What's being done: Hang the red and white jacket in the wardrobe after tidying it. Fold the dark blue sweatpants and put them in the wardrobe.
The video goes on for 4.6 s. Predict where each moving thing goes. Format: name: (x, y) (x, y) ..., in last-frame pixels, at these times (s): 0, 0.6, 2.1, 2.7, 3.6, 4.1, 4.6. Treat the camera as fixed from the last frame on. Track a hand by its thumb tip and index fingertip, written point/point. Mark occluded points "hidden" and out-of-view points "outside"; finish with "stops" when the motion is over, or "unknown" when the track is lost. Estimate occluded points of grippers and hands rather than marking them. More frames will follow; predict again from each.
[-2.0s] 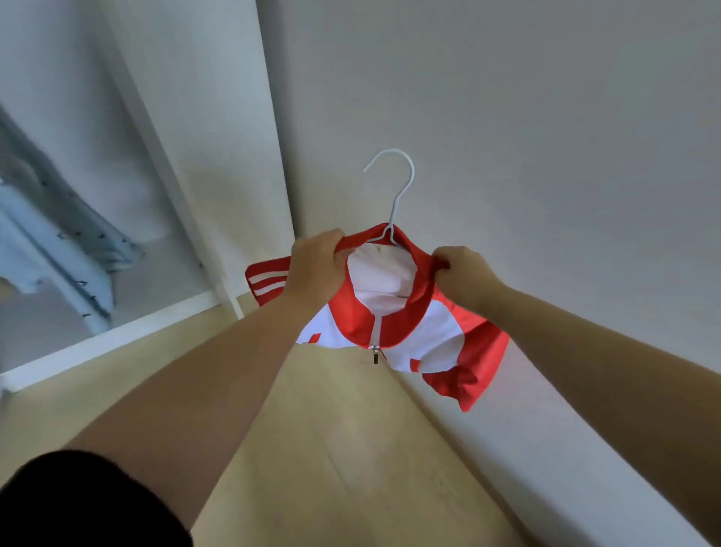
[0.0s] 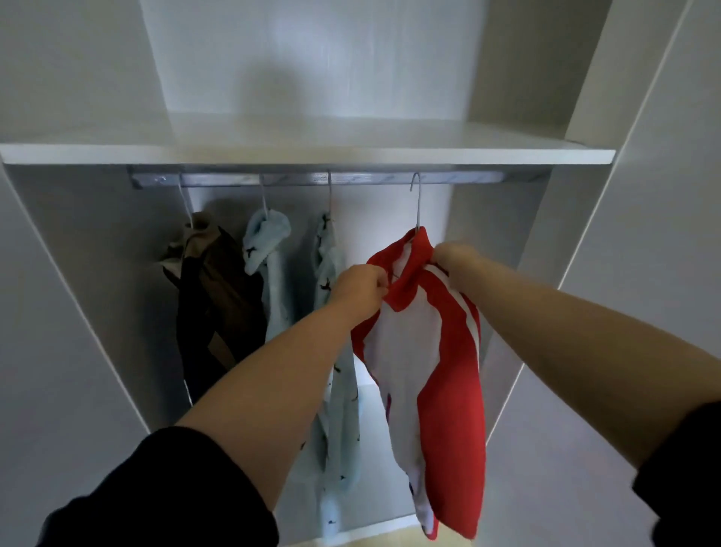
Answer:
red and white jacket on hanger: (426, 372) (385, 317) (374, 335) (374, 335) hidden hidden hidden
left hand: (384, 285)/(386, 291) (367, 258)/(362, 266) outside unknown
right hand: (430, 263)/(431, 254) (391, 242)/(391, 250) outside unknown

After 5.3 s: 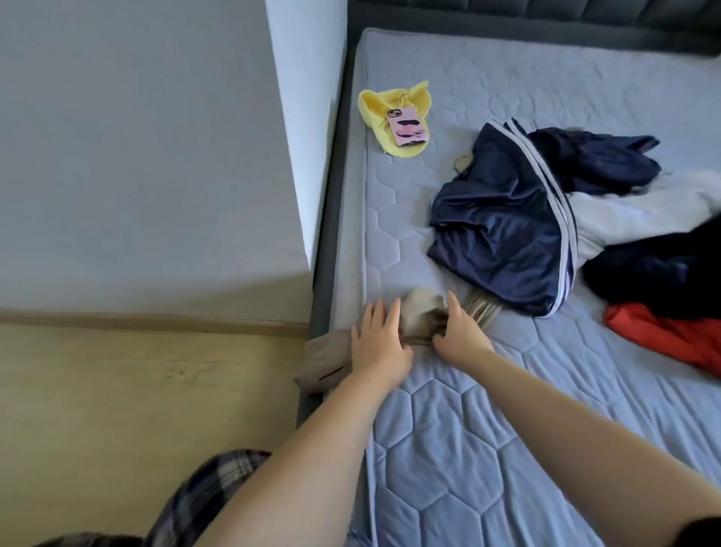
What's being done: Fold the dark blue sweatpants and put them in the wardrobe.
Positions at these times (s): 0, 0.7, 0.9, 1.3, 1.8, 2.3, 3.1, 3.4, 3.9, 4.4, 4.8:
dark blue sweatpants with white stripes: (507, 220) (507, 220) (502, 221) (467, 253) (416, 299) (401, 329) (404, 308) (393, 317) (404, 331) (407, 340) (410, 332)
beige trousers: (411, 321) (420, 330) (419, 324) (506, 300) stops
left hand: (403, 344)/(396, 298) (392, 333)/(402, 332) (389, 330)/(401, 329) unknown
right hand: (438, 336)/(451, 294) (499, 302)/(499, 267) (503, 291)/(491, 283) (420, 300)/(423, 289) (418, 370)/(441, 333) (444, 376)/(460, 402) (386, 392)/(428, 397) (410, 398)/(429, 365) (431, 402)/(468, 357) (359, 418)/(373, 404) (420, 424)/(401, 404)

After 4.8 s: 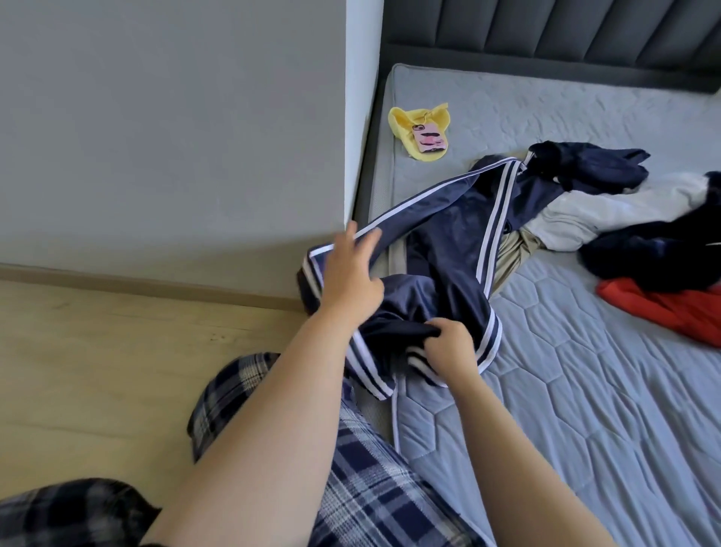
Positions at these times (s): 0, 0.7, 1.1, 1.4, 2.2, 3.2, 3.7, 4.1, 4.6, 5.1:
dark blue sweatpants with white stripes: (428, 282) (417, 282) (419, 277) (422, 269) (431, 261) (428, 264) (225, 142) hidden hidden hidden
left hand: (370, 276)/(374, 230) (383, 272)/(377, 287) (380, 253)/(384, 271) (374, 258)/(373, 256) (428, 316)/(422, 276) (373, 291)/(396, 283) (97, 36)/(116, 37) unknown
right hand: (435, 344)/(420, 332) (485, 294)/(469, 270) (403, 303)/(422, 277) (452, 283)/(453, 292) (465, 275)/(439, 281) (438, 292)/(417, 280) (237, 31)/(217, 30) unknown

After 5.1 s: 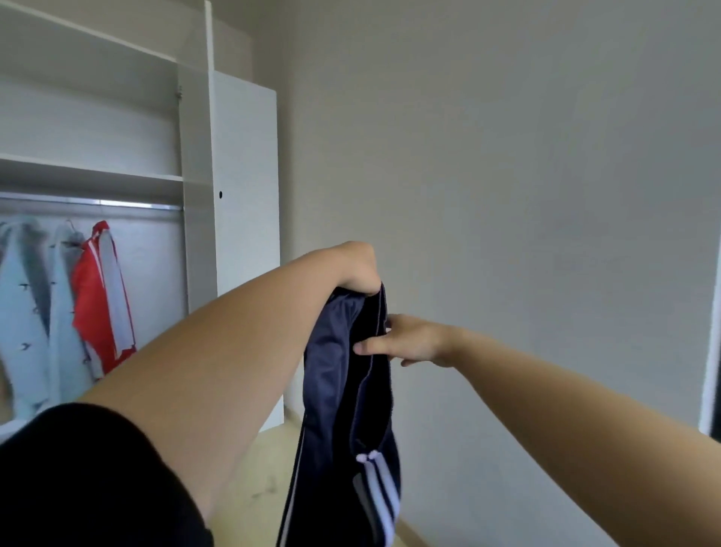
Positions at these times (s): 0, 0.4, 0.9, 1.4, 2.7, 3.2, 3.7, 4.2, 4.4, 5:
dark blue sweatpants with white stripes: (344, 423) (408, 383) (465, 403) (478, 390) (460, 402) (498, 390) outside outside outside outside
left hand: (361, 286)/(359, 289) (366, 239)/(362, 234) (392, 279)/(390, 278) (463, 240)/(458, 242) (474, 274)/(462, 276) (504, 276)/(490, 269) outside outside outside outside
right hand: (355, 354)/(360, 346) (469, 280)/(465, 279) (536, 324)/(525, 320) (471, 260)/(466, 261) (489, 269)/(483, 251) (539, 245)/(526, 259) outside outside outside outside

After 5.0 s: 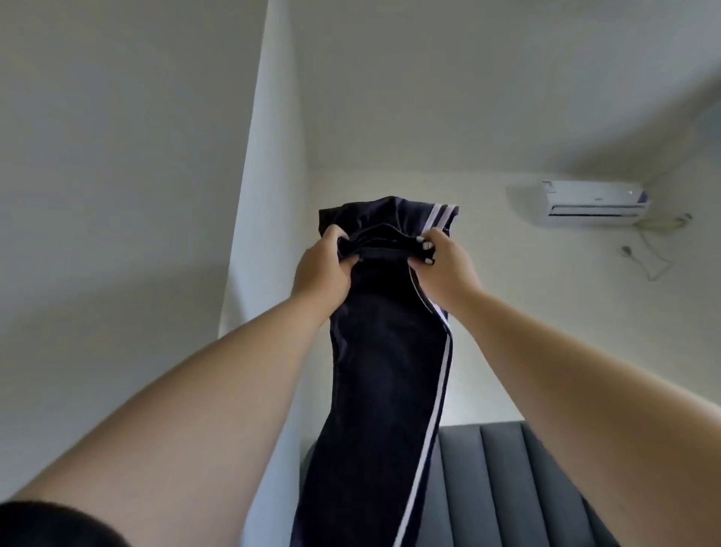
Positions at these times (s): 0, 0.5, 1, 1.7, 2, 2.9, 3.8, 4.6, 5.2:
dark blue sweatpants with white stripes: (383, 372) outside outside hidden hidden hidden hidden hidden hidden
left hand: (355, 252)/(348, 242) outside unknown
right hand: (412, 255)/(414, 245) outside unknown

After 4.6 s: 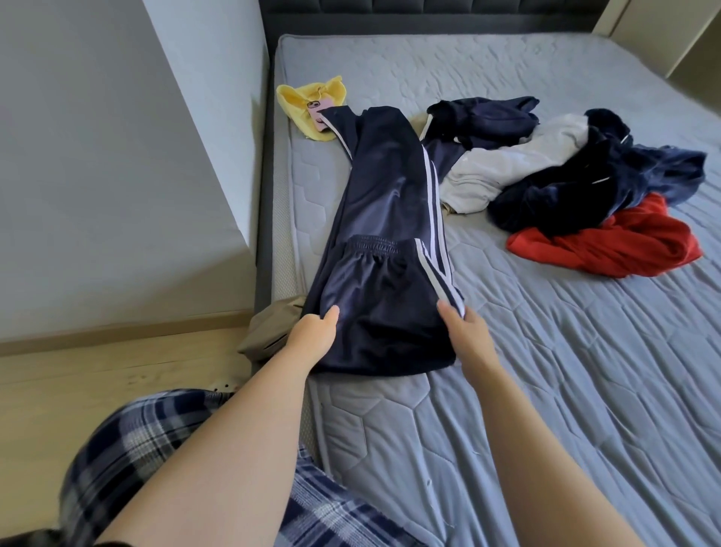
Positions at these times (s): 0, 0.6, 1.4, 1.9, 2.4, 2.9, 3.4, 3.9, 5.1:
dark blue sweatpants with white stripes: (383, 254) (384, 260) (381, 277) (388, 299) (403, 316) (400, 287) (400, 280) (395, 276) (403, 297)
left hand: (332, 308)/(320, 326) (332, 314)/(299, 312) (327, 340)/(349, 306) (347, 340)/(382, 322) (361, 338)/(375, 352) (375, 324)/(363, 317) (353, 285)/(349, 282) (355, 278)/(346, 278) (358, 292)/(363, 311)
right hand: (440, 306)/(437, 314) (430, 320)/(443, 320) (399, 427)/(393, 355) (429, 376)/(411, 387) (438, 323)/(419, 326) (445, 277)/(469, 297) (480, 324)/(476, 314) (446, 353)/(456, 355) (504, 312)/(492, 342)

